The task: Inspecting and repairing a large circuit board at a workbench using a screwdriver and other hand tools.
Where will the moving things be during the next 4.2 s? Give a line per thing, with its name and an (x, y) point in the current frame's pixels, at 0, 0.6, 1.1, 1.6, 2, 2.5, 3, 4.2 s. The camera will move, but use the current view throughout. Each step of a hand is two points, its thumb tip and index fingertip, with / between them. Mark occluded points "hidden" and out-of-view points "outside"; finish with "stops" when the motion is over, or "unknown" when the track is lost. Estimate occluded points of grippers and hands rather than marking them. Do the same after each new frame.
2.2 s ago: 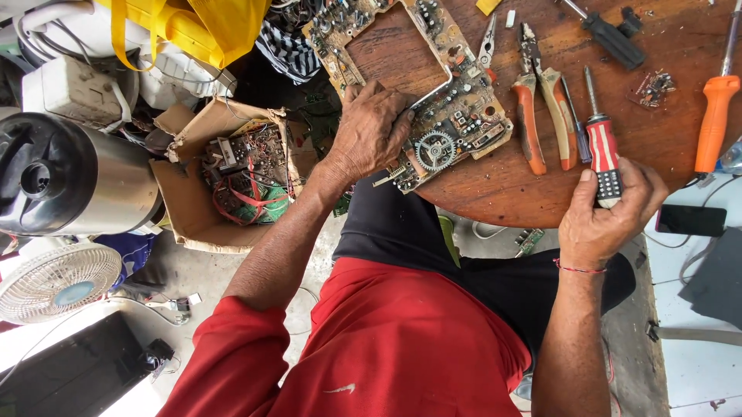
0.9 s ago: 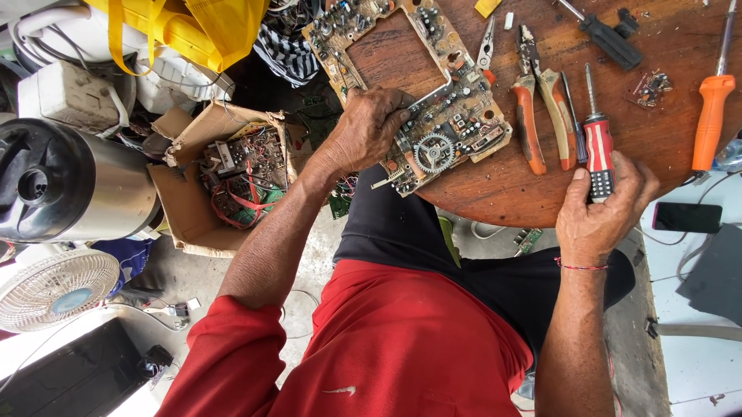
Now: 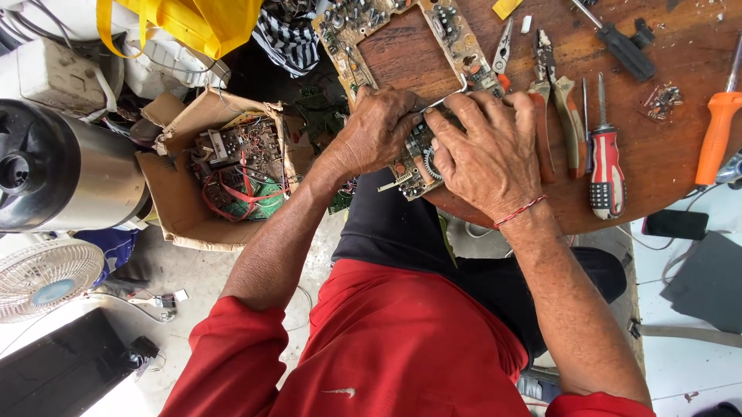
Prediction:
large circuit board with white gear: (424, 88) (425, 89) (432, 79) (497, 108) (525, 122) (526, 98) (407, 199) (370, 169)
bent aluminium heat sink plate: (445, 97) (443, 103) (449, 101) (508, 127) (529, 142) (545, 206) (502, 202) hidden
left hand: (420, 113)/(427, 112) (425, 116)/(421, 116) (423, 121)/(423, 113) (465, 147)/(469, 136) (486, 157)/(490, 145) (491, 198)/(509, 189) (454, 186)/(464, 162) (422, 144)/(417, 142)
right hand: (439, 138)/(432, 112) (499, 125)/(506, 92) (512, 138)/(513, 114) (575, 201)/(565, 186) (582, 222)/(573, 202) (536, 205)/(558, 191) (527, 274)/(564, 246) (705, 169)/(709, 151)

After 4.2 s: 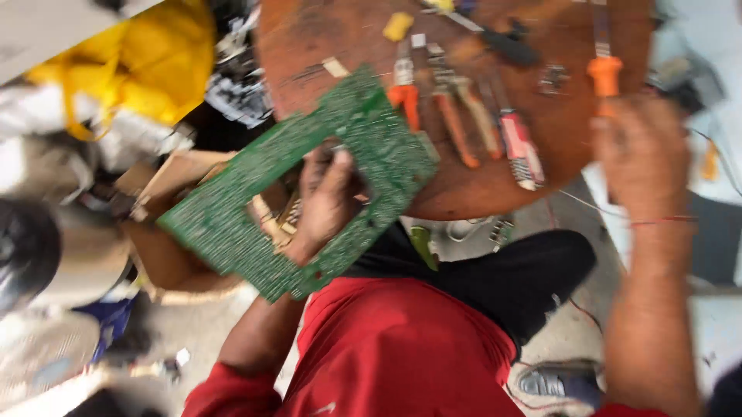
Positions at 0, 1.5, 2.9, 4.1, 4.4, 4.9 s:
large circuit board with white gear: (307, 185) (334, 152) stops
orange-handled soldering iron: (604, 74) (537, 196) (427, 215) (414, 211) stops
left hand: (346, 155)/(344, 155) (359, 125)/(380, 153) (369, 133)/(378, 152) (366, 136)/(372, 131) (367, 138)/(371, 129) (370, 140)/(370, 130)
right hand: (597, 127)/(594, 112) (520, 285)/(537, 210) (428, 252)/(431, 223) (419, 244)/(418, 220) (416, 244)/(417, 220) (413, 245)/(414, 221)

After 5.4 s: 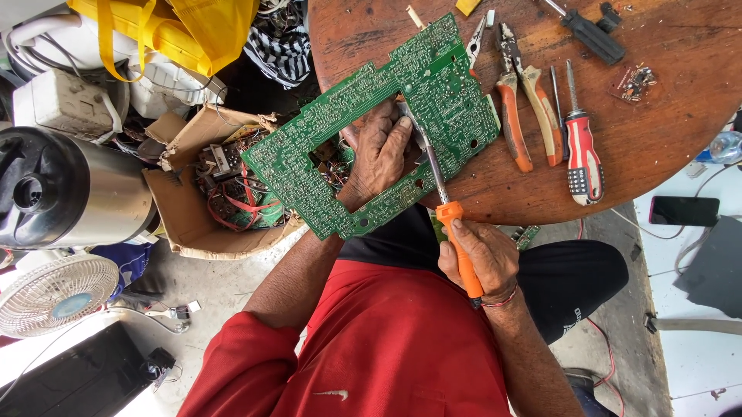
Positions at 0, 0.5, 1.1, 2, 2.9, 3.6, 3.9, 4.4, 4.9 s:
large circuit board with white gear: (373, 132) (372, 134) (377, 134) (370, 137) (353, 144) (377, 130) (592, 48) (584, 88) (598, 106)
orange-handled soldering iron: (450, 214) (451, 218) (475, 217) (695, 65) (707, 80) stops
bent aluminium heat sink plate: (415, 132) (416, 136) (405, 126) (400, 137) (398, 147) (418, 122) (355, 180) (358, 193) (375, 169)
left hand: (411, 120)/(416, 123) (412, 114)/(415, 129) (407, 110)/(409, 111) (400, 109)/(402, 122) (404, 113)/(402, 132) (421, 104)/(422, 103) (354, 153)/(372, 115) (367, 167)/(374, 134) (417, 191)/(413, 160)
right hand: (443, 247)/(449, 223) (442, 251)/(450, 227) (456, 245)/(468, 229) (693, 131)/(674, 66) (470, 213)/(486, 167) (471, 207)/(457, 184) (607, 149)/(592, 116) (629, 166)/(615, 155) (637, 179)/(631, 160)

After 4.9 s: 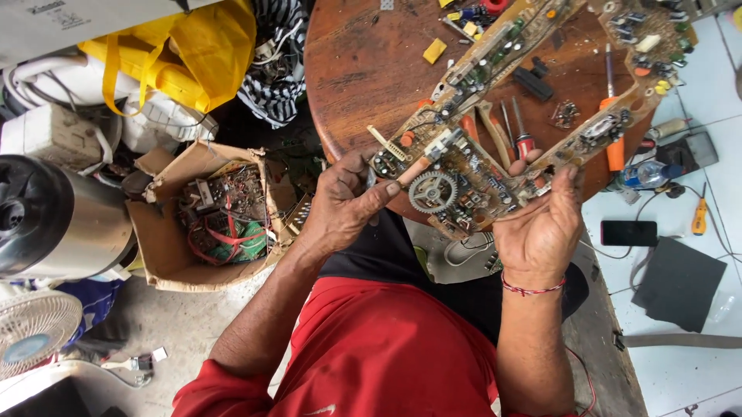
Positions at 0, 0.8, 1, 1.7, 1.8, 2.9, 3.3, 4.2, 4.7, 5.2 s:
large circuit board with white gear: (533, 116) (620, 111) (652, 101) (675, 136) (686, 149) (649, 176) (608, 170) (608, 155) (584, 118) (564, 101)
bent aluminium heat sink plate: (367, 169) (399, 118) (415, 120) (434, 155) (439, 153) (442, 232) (457, 233) (446, 200) (426, 201) (427, 194)
left hand: (402, 186)/(397, 163) (421, 119)/(434, 95) (440, 138)/(444, 86) (460, 156)/(482, 135) (457, 154)/(479, 133) (482, 230)/(498, 209) (503, 241)/(513, 188) (473, 214)/(492, 148) (440, 154)/(456, 126) (426, 144)/(433, 139)
right hand: (570, 172)/(563, 158) (573, 202)/(586, 184) (594, 202)/(609, 188) (606, 233)/(625, 218) (620, 249)/(648, 230) (608, 237)/(614, 227) (600, 223)/(597, 199) (606, 215)/(606, 186) (631, 184)/(634, 139) (550, 252)/(616, 202)

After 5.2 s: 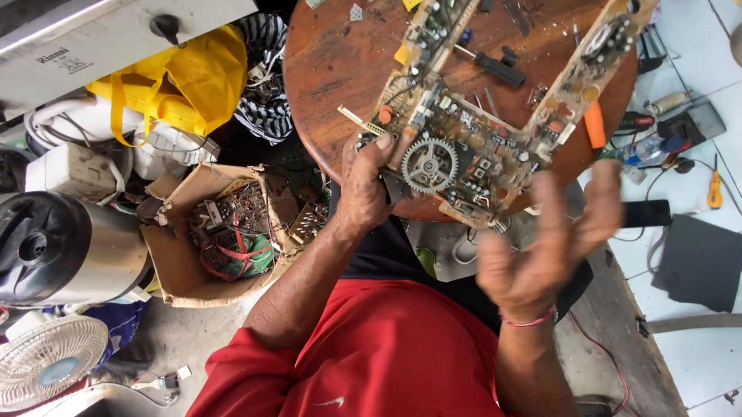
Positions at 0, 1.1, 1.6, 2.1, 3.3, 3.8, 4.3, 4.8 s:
large circuit board with white gear: (510, 87) (508, 98) (493, 106) (508, 114) (492, 118) (480, 123) (484, 123) (479, 129)
left hand: (387, 141)/(396, 137) (386, 161)/(393, 139) (374, 158)/(380, 144) (390, 172)/(398, 152) (388, 163)/(398, 146) (391, 165)/(403, 150) (393, 167)/(404, 148) (401, 175)/(410, 154)
right hand: (498, 229)/(552, 174) (413, 252)/(459, 185) (396, 279)/(425, 221) (403, 254)/(443, 180) (397, 251)/(438, 173) (381, 261)/(396, 204) (404, 252)/(422, 211) (414, 229)/(425, 227)

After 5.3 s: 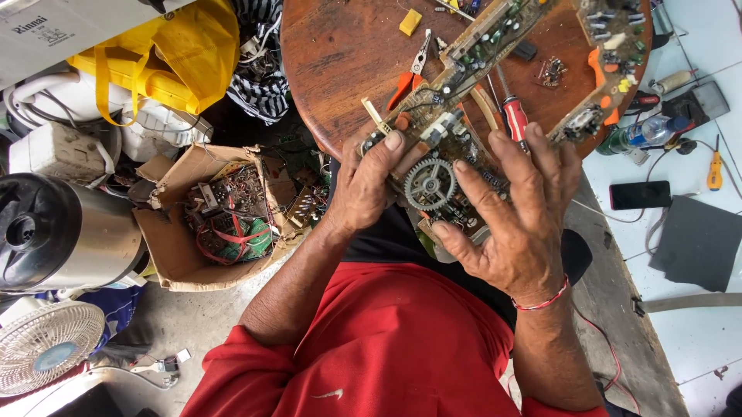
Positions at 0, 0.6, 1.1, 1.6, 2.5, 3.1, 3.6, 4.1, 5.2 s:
large circuit board with white gear: (510, 98) (504, 93) (506, 93) (492, 82) (477, 87) (486, 99) (483, 96) stops
bent aluminium heat sink plate: hidden hidden (375, 177) (370, 156) hidden hidden hidden hidden hidden
left hand: (396, 135)/(412, 121) (390, 126)/(398, 117) (368, 120)/(381, 106) (355, 91)/(376, 80) (370, 100)/(376, 108) (400, 127)/(402, 96) (392, 114)/(392, 90) (393, 99)/(392, 83) (371, 98)/(383, 81)
right hand: (435, 229)/(454, 164) (401, 263)/(420, 200) (464, 242)/(494, 179) (532, 196)/(562, 143) (485, 194)/(484, 155) (442, 190)/(457, 192) (456, 201)/(462, 194) (449, 194)/(453, 184) (436, 190)/(451, 139)

